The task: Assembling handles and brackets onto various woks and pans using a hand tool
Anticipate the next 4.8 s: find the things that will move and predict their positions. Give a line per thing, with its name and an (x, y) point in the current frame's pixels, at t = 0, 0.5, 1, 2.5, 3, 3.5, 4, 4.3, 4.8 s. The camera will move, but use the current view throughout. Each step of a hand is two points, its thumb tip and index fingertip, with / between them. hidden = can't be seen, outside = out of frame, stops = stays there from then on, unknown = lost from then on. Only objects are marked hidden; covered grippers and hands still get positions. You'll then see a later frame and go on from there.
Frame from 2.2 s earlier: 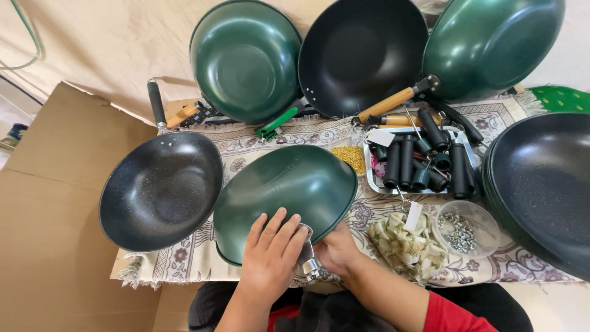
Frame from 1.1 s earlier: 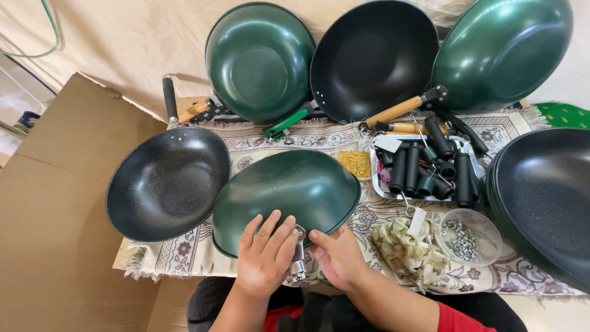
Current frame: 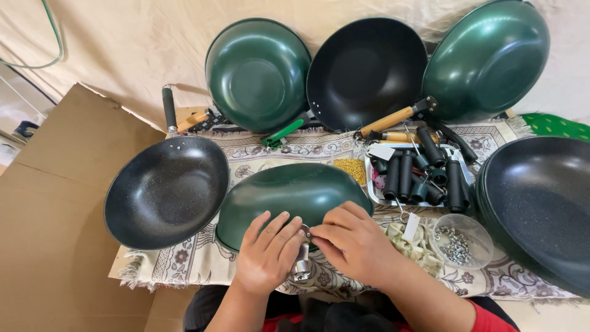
green wok with black speckled interior: (293, 205) (299, 200) (301, 207) (288, 204) (280, 210) (272, 210) stops
silver metal handle bracket: (301, 255) (303, 255) (303, 263) (296, 257) (297, 260) (297, 267) stops
left hand: (302, 242)/(302, 235) (300, 242)/(304, 233) (298, 264)/(300, 242) (292, 242)/(294, 238) (295, 244)/(295, 242) stops
right hand: (315, 240)/(312, 233) (310, 237)/(313, 233) (460, 224)/(455, 221) (444, 240)/(449, 241) (392, 233)/(389, 231) (316, 244)/(312, 246) (318, 241)/(310, 238) stops

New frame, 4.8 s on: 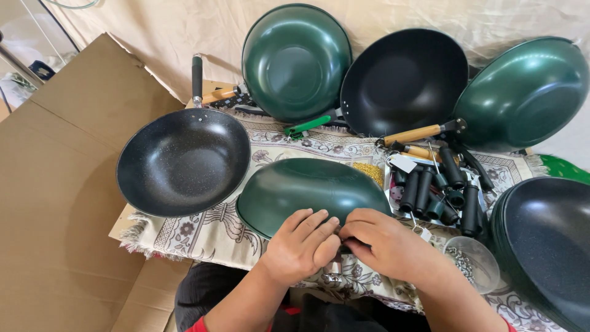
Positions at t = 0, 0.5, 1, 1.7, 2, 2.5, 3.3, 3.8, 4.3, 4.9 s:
right hand: (347, 242)/(340, 238) (343, 244)/(341, 238) (344, 242)/(340, 241) (356, 235)/(342, 228) (358, 233)/(347, 227) (366, 231)/(350, 235) (365, 231)/(347, 235) (363, 232)/(346, 233) (349, 239)/(344, 236) (347, 243)/(344, 242)

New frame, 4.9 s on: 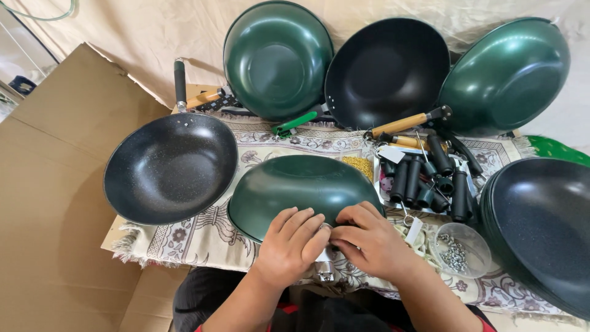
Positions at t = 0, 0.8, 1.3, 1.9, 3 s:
green wok with black speckled interior: (305, 200) (308, 202) (312, 203) (309, 190) (312, 229)
silver metal handle bracket: (324, 261) (328, 269) (328, 264) (294, 241) (224, 236)
left hand: (323, 234)/(325, 230) (326, 240)/(332, 233) (330, 256)/(331, 232) (291, 226)/(302, 210) (246, 231)/(243, 231)
right hand: (334, 238)/(332, 237) (332, 243)/(337, 238) (338, 241)/(338, 240) (385, 200)/(388, 182) (383, 210)/(385, 190)

